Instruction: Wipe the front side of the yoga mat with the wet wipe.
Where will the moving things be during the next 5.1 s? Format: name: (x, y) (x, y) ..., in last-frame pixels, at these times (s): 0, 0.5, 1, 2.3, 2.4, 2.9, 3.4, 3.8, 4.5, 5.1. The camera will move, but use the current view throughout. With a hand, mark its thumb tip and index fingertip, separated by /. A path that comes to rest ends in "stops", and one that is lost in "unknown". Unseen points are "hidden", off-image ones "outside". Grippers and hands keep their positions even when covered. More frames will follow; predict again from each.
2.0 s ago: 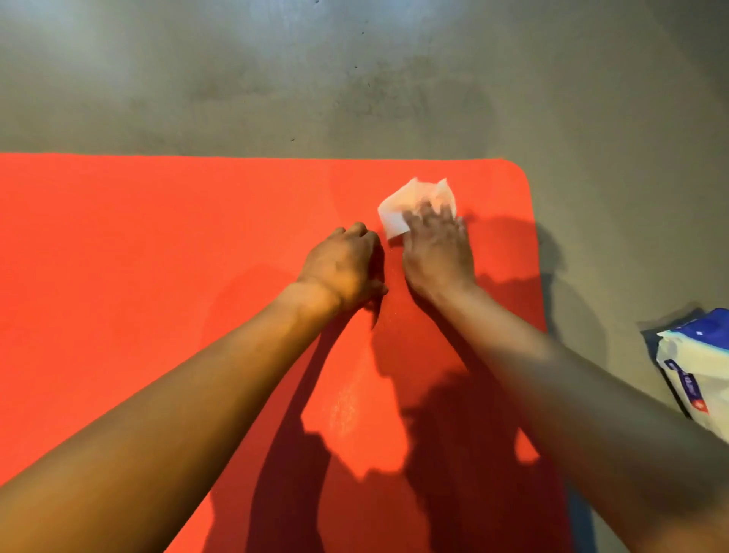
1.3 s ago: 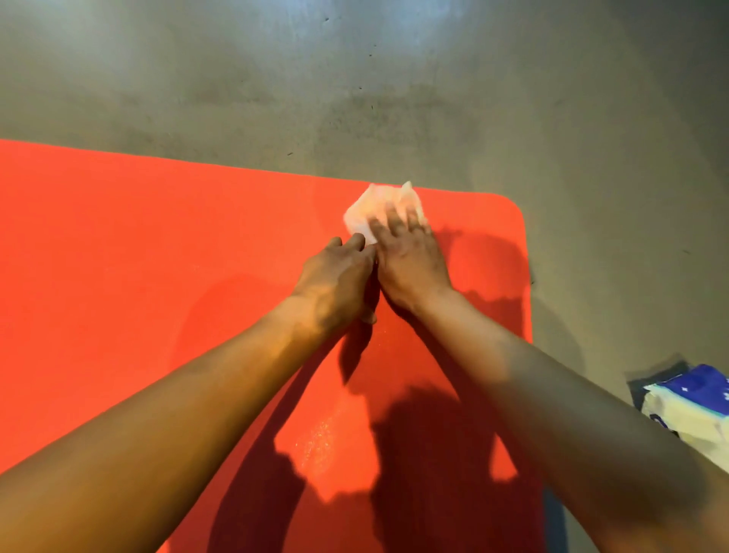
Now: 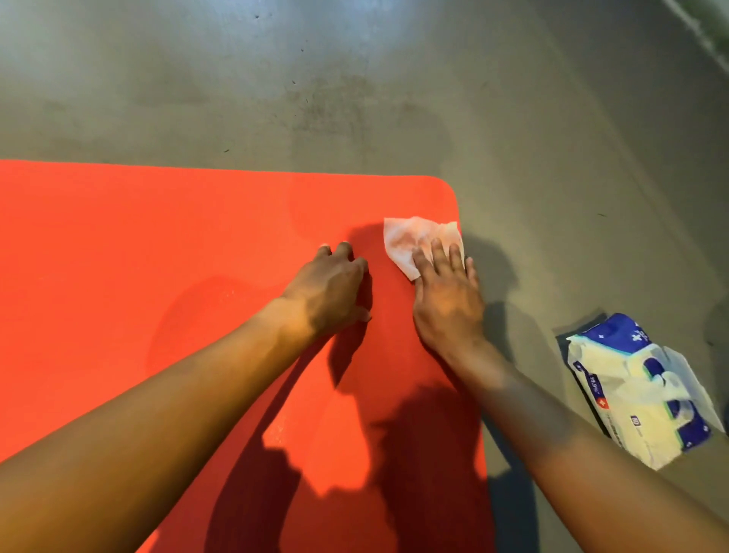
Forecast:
white wet wipe: (421, 243) (421, 190) (427, 202) (438, 278) (407, 306) (426, 275) (418, 273) (397, 267) (403, 259) (358, 264)
left hand: (367, 322)/(355, 277) (365, 321)/(360, 265) (367, 320)/(357, 270) (353, 415)/(361, 330) (354, 415)/(362, 329) (366, 399)/(375, 316) (368, 392)/(352, 317) (328, 427)/(344, 349) (366, 394)/(370, 336) (250, 360)/(263, 334)
right hand: (423, 281)/(420, 254) (420, 224)/(417, 202) (428, 230)/(425, 207) (429, 322)/(429, 289) (409, 351)/(407, 317) (415, 318)/(411, 289) (415, 311)/(414, 286) (407, 298)/(401, 277) (392, 293)/(390, 274) (350, 310)/(350, 282)

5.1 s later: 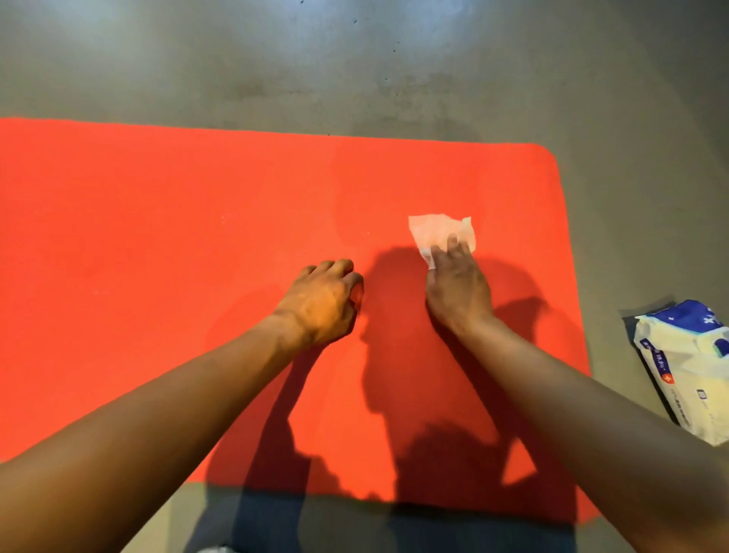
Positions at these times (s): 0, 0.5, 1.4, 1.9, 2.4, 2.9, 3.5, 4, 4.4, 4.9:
white wet wipe: (441, 235) (419, 247) (385, 299) (367, 336) (360, 341) (375, 299) (370, 307) (383, 285) (355, 339) (369, 332)
red yoga mat: (276, 294) (276, 294) (270, 273) (287, 269) stops
left hand: (349, 304)/(356, 287) (373, 351)/(359, 340) (394, 452)/(392, 417) (404, 418)/(398, 426) (418, 438)/(402, 435) (394, 393)/(371, 393) (347, 314)/(326, 317) (335, 310)/(329, 296) (338, 304)/(333, 294) (345, 310)/(355, 282)
right hand: (430, 274)/(430, 252) (436, 274)/(426, 269) (410, 319)/(398, 315) (381, 362)/(374, 362) (381, 360)/(373, 361) (375, 334)/(376, 339) (375, 333)/(378, 336) (395, 308)/(392, 309) (387, 329)/(380, 329) (393, 340)/(387, 344)

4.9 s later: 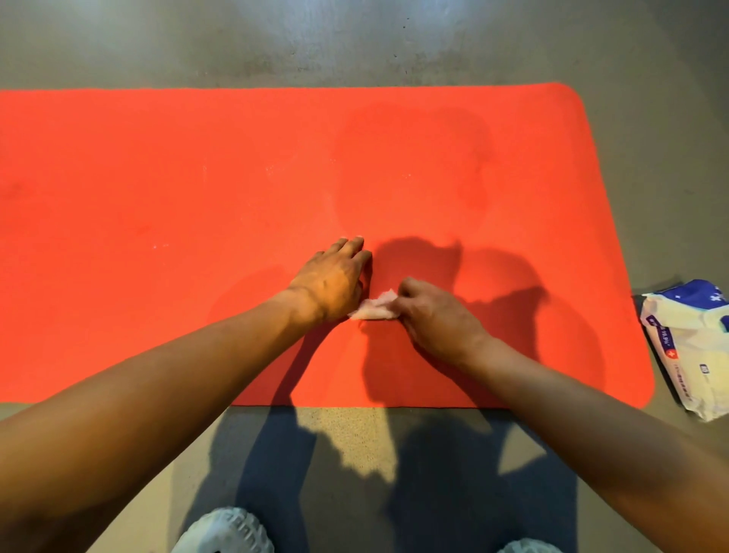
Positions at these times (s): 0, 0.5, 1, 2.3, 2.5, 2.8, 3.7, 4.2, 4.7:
white wet wipe: (377, 307) (382, 292) (407, 266) (400, 261) (435, 228) (383, 270) (425, 204) (432, 202) (429, 229)
left hand: (354, 286)/(364, 259) (374, 297)/(365, 282) (372, 302)/(353, 307) (353, 290)/(358, 295) (352, 289)/(364, 293) (360, 288)/(357, 287) (362, 277)/(361, 284) (359, 273)/(354, 278) (364, 266)/(350, 273)
right hand: (401, 314)/(395, 318) (394, 308)/(389, 305) (424, 280)/(419, 280) (410, 284)/(415, 252) (419, 257)/(437, 229) (382, 309)/(386, 269) (409, 232)/(423, 206) (418, 228)/(435, 204) (427, 254)/(438, 229)

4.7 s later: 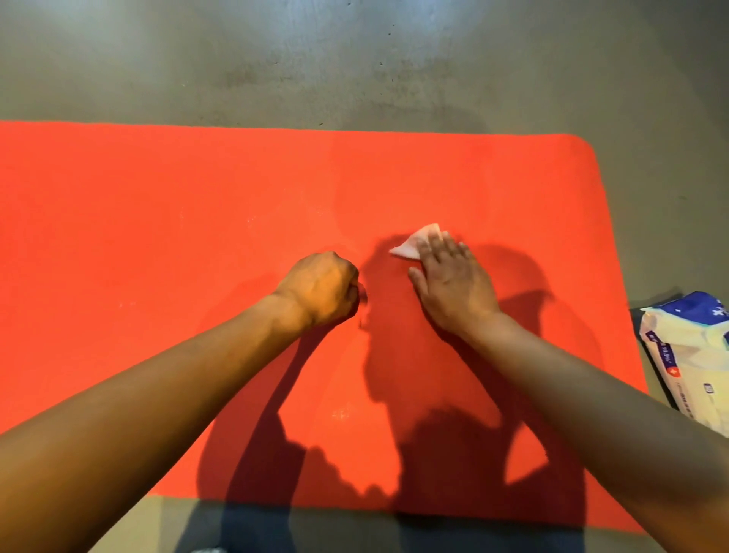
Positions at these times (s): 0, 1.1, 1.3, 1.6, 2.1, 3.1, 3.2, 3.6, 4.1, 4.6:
white wet wipe: (418, 243) (409, 185) (407, 202) (390, 230) (373, 218) (360, 194) (354, 207) (374, 224) (388, 250) (415, 240)
left hand: (350, 285)/(335, 293) (375, 308)/(353, 236) (379, 317)/(354, 254) (380, 316)/(355, 254) (378, 314)/(351, 248) (377, 313)/(353, 246) (378, 312)/(352, 242) (379, 310)/(354, 238) (365, 380)/(386, 321) (363, 384)/(396, 320)
right hand: (416, 270)/(427, 243) (408, 210)/(419, 184) (402, 229)/(413, 204) (398, 250)/(402, 221) (373, 247)/(375, 218) (354, 224)/(359, 198) (362, 230)/(362, 206) (377, 254)/(374, 227) (405, 279)/(393, 249) (420, 271)/(411, 242)

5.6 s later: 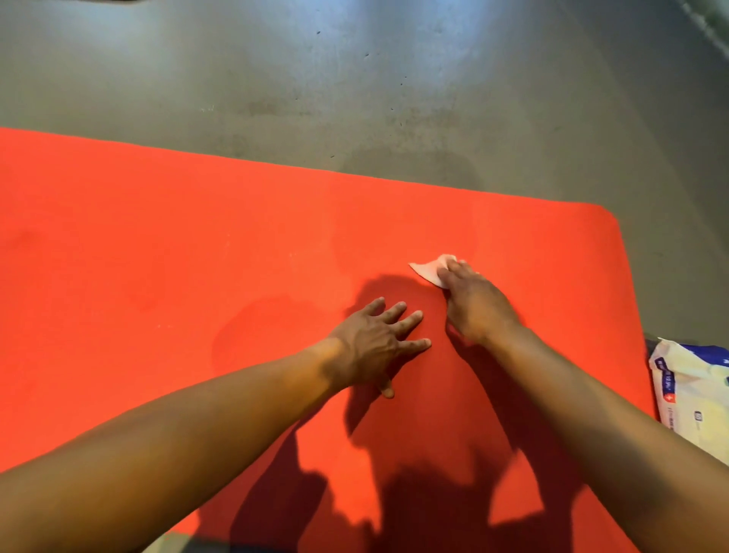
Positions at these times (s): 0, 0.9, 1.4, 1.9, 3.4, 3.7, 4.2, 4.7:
white wet wipe: (434, 269) (342, 321) (323, 340) (323, 340) (346, 374) (276, 464) (289, 441) (328, 360)
left hand: (396, 392)/(432, 335) (304, 311)/(314, 293) (286, 311)/(295, 294) (292, 327)/(303, 311) (295, 382)/(300, 346) (304, 392)/(308, 346) (258, 397)/(259, 394) (266, 365)/(254, 365)
right hand: (453, 298)/(437, 268) (360, 333)/(352, 332) (345, 351)/(338, 352) (341, 364)/(335, 364) (370, 389)/(361, 384) (312, 496)/(301, 496) (308, 481)/(299, 479) (347, 379)/(339, 367)

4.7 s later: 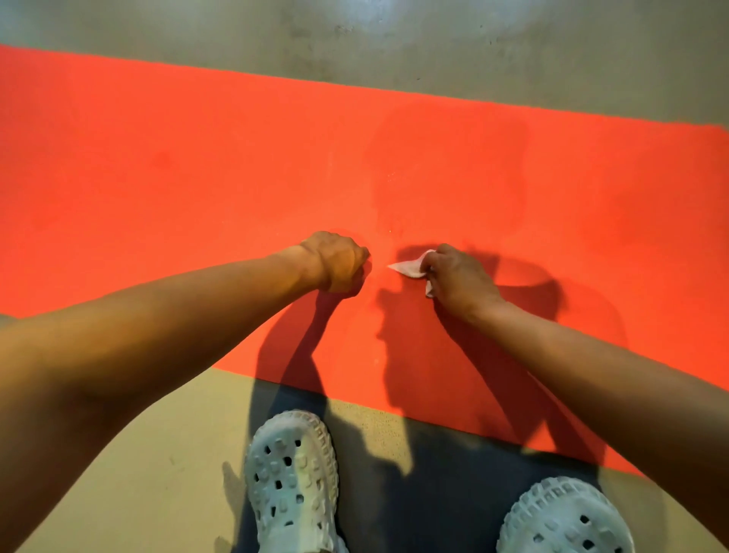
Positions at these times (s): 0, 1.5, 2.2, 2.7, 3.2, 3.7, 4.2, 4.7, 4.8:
white wet wipe: (415, 268) (401, 226) (413, 218) (427, 223) (442, 218) (448, 217) (438, 215) (448, 179) (422, 198)
left hand: (364, 265)/(353, 266) (356, 228)/(345, 232) (392, 195)/(392, 191) (399, 181)/(404, 186) (417, 207)/(413, 186) (424, 212)/(423, 195) (422, 224)/(410, 227) (376, 207)/(370, 197) (373, 212)/(365, 205)
right hand: (432, 285)/(424, 275) (415, 248)/(399, 247) (440, 231)/(423, 206) (444, 212)/(438, 205) (452, 217)/(448, 205) (465, 199)/(462, 180) (438, 213)/(446, 216) (453, 195)/(451, 183) (427, 224)/(415, 206)

